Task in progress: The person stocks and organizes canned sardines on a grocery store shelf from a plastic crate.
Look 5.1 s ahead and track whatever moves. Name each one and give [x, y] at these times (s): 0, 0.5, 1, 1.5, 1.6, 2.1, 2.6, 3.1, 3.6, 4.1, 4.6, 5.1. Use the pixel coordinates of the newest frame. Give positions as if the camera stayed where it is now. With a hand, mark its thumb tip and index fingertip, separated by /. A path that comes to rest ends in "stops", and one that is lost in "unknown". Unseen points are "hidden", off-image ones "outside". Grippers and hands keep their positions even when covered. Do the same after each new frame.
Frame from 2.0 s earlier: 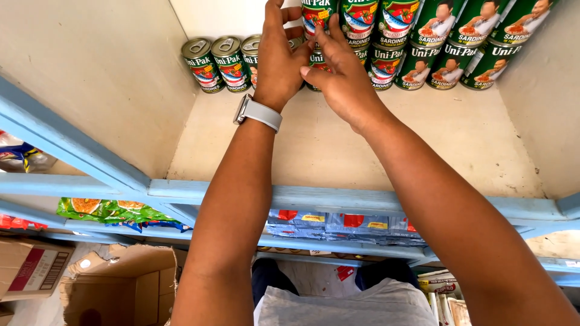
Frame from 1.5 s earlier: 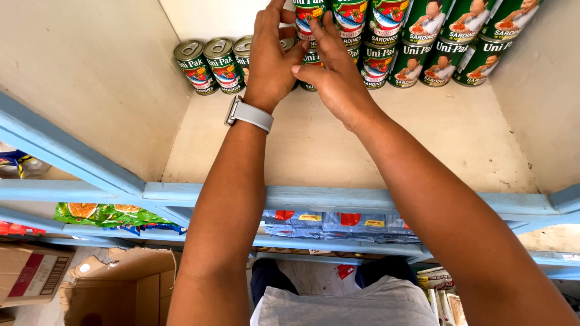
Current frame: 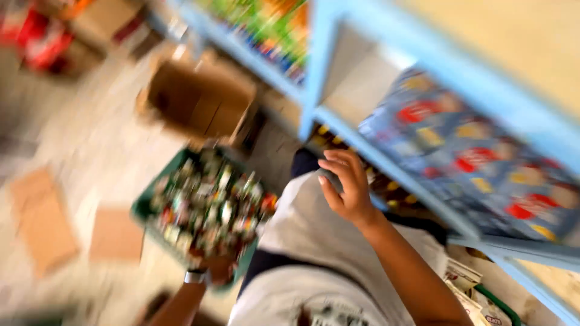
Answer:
green Uni-Pak sardine can: hidden hidden hidden [253, 225] [245, 223] [288, 204] [375, 187] outside outside outside outside outside
left hand: [230, 271]/[235, 264] [234, 258]/[230, 251] [264, 224]/[265, 222] [257, 234]/[249, 221] [250, 226]/[238, 213] [275, 189]/[289, 169] [358, 196]/[371, 145] outside outside outside outside outside
right hand: [324, 177]/[329, 164] [279, 230]/[274, 225] [277, 225]/[272, 220] [278, 224]/[275, 217] [280, 223]/[277, 216] [304, 208]/[294, 197] [390, 202]/[363, 176] outside outside outside outside outside

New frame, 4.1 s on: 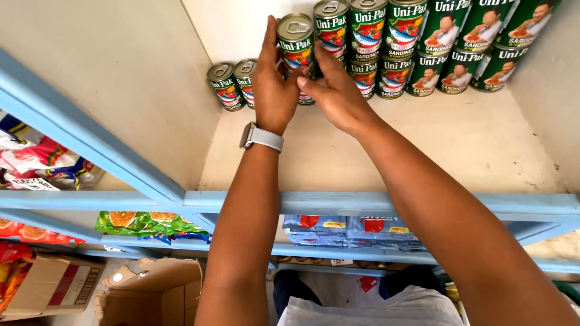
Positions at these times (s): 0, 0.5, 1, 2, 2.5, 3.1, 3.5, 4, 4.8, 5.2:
green Uni-Pak sardine can: [295, 43] [295, 33] [298, 35] [299, 32] [308, 17] stops
left hand: [303, 67]/[269, 15] [289, 62]/[264, 11] [296, 62]/[270, 17] [306, 71]/[278, 26] [271, 169]/[271, 163] outside outside outside outside outside
right hand: [301, 80]/[316, 40] [291, 85]/[302, 52] [291, 80]/[302, 57] [285, 91]/[295, 59] [300, 59]/[308, 11] outside outside outside outside outside

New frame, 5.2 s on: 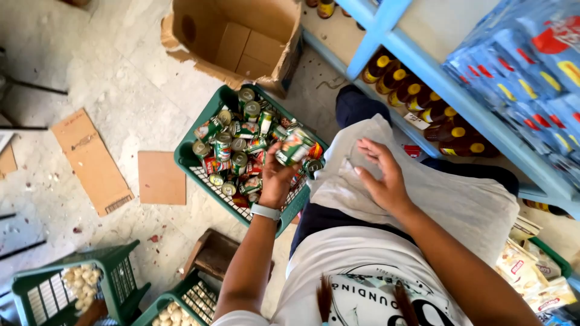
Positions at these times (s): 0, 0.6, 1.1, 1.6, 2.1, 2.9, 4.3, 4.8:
green Uni-Pak sardine can: [294, 148] [508, 111] hidden hidden hidden hidden hidden hidden
left hand: [294, 169]/[282, 143] [464, 149]/[470, 54] unknown
right hand: [356, 170]/[364, 139] [477, 143]/[485, 94] unknown

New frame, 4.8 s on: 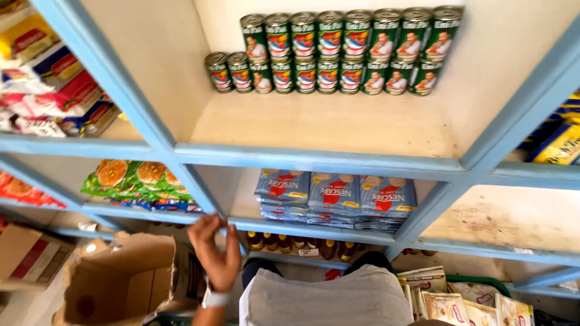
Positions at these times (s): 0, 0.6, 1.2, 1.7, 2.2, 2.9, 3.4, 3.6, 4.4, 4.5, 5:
green Uni-Pak sardine can: hidden hidden hidden hidden outside [253, 289] [252, 140] [240, 75] [254, 56] [254, 57] [258, 53]
left hand: [228, 229]/[216, 221] outside outside outside outside [222, 313]/[202, 280] [258, 162]/[216, 128] [253, 90]/[215, 60] [264, 58]/[245, 35] [264, 63]/[242, 31] [263, 64]/[233, 29]

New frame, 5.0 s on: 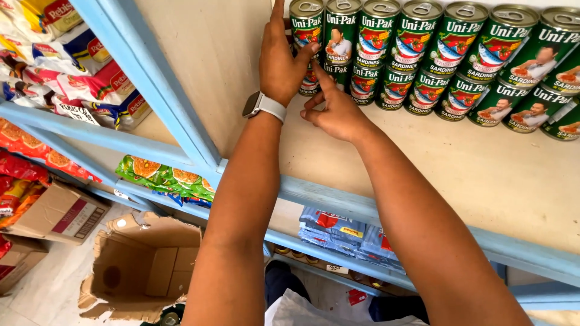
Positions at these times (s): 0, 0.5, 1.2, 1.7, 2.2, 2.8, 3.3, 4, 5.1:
green Uni-Pak sardine can: [307, 26] [310, 31] [299, 13] stops
green Uni-Pak sardine can: hidden hidden hidden hidden hidden hidden hidden outside [280, 296]
left hand: [314, 47]/outside [313, 48]/[284, 3] [307, 21]/[289, 10] [283, 290]/[285, 281] outside outside outside outside outside/[255, 289]
right hand: [302, 116]/[316, 60] [304, 121]/[307, 83] [304, 125]/[298, 102] [295, 121]/[287, 104] unknown

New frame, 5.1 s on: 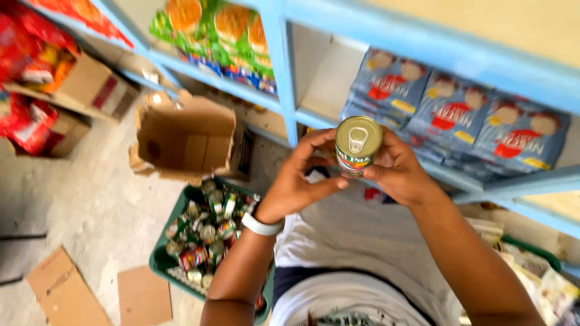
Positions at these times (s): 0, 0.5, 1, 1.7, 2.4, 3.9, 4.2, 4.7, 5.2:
green Uni-Pak sardine can: [357, 147] outside outside outside outside outside outside outside outside
left hand: [341, 182]/[336, 135] outside outside outside outside outside outside outside outside
right hand: [365, 173]/[356, 129] outside outside outside outside outside outside outside outside

